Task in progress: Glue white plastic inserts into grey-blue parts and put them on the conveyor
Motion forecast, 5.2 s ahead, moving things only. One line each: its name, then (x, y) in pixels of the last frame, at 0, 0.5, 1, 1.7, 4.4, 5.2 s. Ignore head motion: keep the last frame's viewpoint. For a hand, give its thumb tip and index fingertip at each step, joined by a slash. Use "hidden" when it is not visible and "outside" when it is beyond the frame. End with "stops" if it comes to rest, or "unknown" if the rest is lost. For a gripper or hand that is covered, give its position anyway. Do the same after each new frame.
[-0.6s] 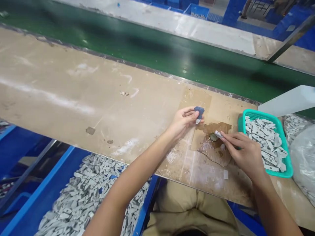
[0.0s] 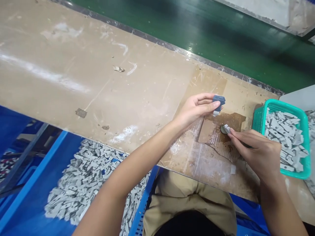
grey-blue plastic part: (219, 102) (222, 113) (226, 133) (224, 138) (175, 34) (175, 34)
white plastic insert: (227, 129) (235, 126) (247, 132) (241, 132) hidden hidden
grey-blue plastic part: hidden hidden hidden hidden (269, 64) (230, 96)
left hand: (224, 104)/(220, 100) (227, 118)/(224, 112) (236, 140)/(234, 132) (242, 146)/(237, 135) (274, 62)/(265, 58) (247, 97)/(229, 82)
right hand: (232, 137)/(227, 134) (240, 135)/(238, 129) (254, 138)/(255, 132) (250, 142)/(253, 133) unknown

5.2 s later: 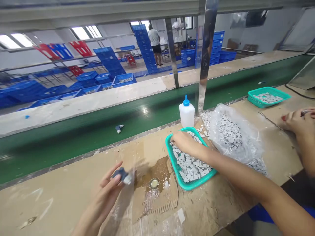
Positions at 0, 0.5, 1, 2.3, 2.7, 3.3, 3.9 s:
grey-blue plastic part: (121, 175) hidden hidden (116, 186) (120, 185) (137, 203) (137, 204)
white plastic insert: (172, 143) (169, 140) (154, 172) (145, 191) (144, 192) (141, 196) (138, 201)
right hand: (180, 141)/(176, 145) (171, 144)/(169, 140) (154, 176)/(151, 172) (149, 196)/(145, 191) (149, 196)/(143, 192) (150, 194)/(136, 195) (151, 201)/(133, 203)

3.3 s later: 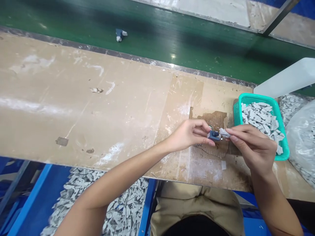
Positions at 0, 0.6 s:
white plastic insert: (224, 132) (216, 134)
right hand: (230, 136)/(228, 129) (227, 142)/(221, 134)

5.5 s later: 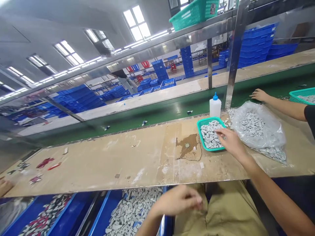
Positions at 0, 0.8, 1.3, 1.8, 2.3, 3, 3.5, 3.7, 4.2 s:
grey-blue plastic part: (190, 112) (180, 113) (177, 124) (165, 133) (167, 135) (171, 136) (171, 136) (173, 139) (176, 141)
white plastic insert: hidden (203, 127) (198, 126) (185, 138) (181, 143) (182, 144) (181, 143) (182, 137) (180, 138)
right hand: (221, 136)/(216, 133) (202, 128)/(202, 126) (198, 127)/(199, 126) (183, 139)/(185, 139) (185, 143)/(181, 143) (186, 144)/(181, 143) (187, 144)/(180, 142) (186, 140)/(179, 136) (185, 139)/(177, 136)

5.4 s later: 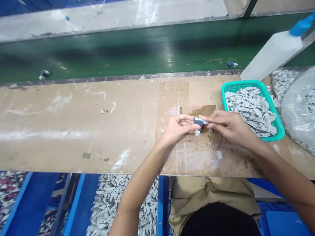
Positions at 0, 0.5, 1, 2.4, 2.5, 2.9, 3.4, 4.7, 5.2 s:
grey-blue plastic part: (199, 123) (192, 120) (192, 122) (158, 59) (147, 63) stops
white plastic insert: (203, 121) (195, 113) (195, 116) hidden hidden hidden hidden hidden hidden
grey-blue plastic part: (230, 64) (230, 64) (230, 64) (230, 64) (230, 64) (196, 49) (195, 92) (181, 98) (182, 101)
white plastic insert: hidden hidden hidden hidden (244, 96) (249, 91) (219, 107) (195, 123) (195, 124)
left hand: (201, 129)/(197, 122) (193, 119)/(195, 116) (195, 123)/(195, 109) (166, 63)/(162, 54) (176, 62)/(173, 57) (187, 67)/(184, 60) (184, 96)/(182, 89) (186, 97)/(188, 97) (187, 100)/(189, 99)
right hand: (208, 123)/(197, 120) (215, 119)/(208, 104) (245, 128)/(220, 92) (245, 91)/(239, 98) (247, 89)/(241, 95) (248, 92)/(242, 94) (220, 111)/(215, 108) (201, 127)/(194, 124) (201, 127)/(195, 124)

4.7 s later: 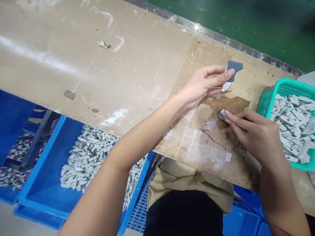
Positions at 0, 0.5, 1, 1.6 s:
grey-blue plastic part: (233, 70) (233, 75) (250, 99) (264, 111)
white plastic insert: (223, 114) (222, 114) (267, 104) (258, 108)
left hand: (236, 72)/(234, 75) (233, 78)/(234, 78) (237, 110)/(238, 104) (249, 121)/(247, 113)
right hand: (230, 121)/(221, 114) (229, 122)/(221, 114) (274, 110)/(271, 98) (270, 115)/(269, 104)

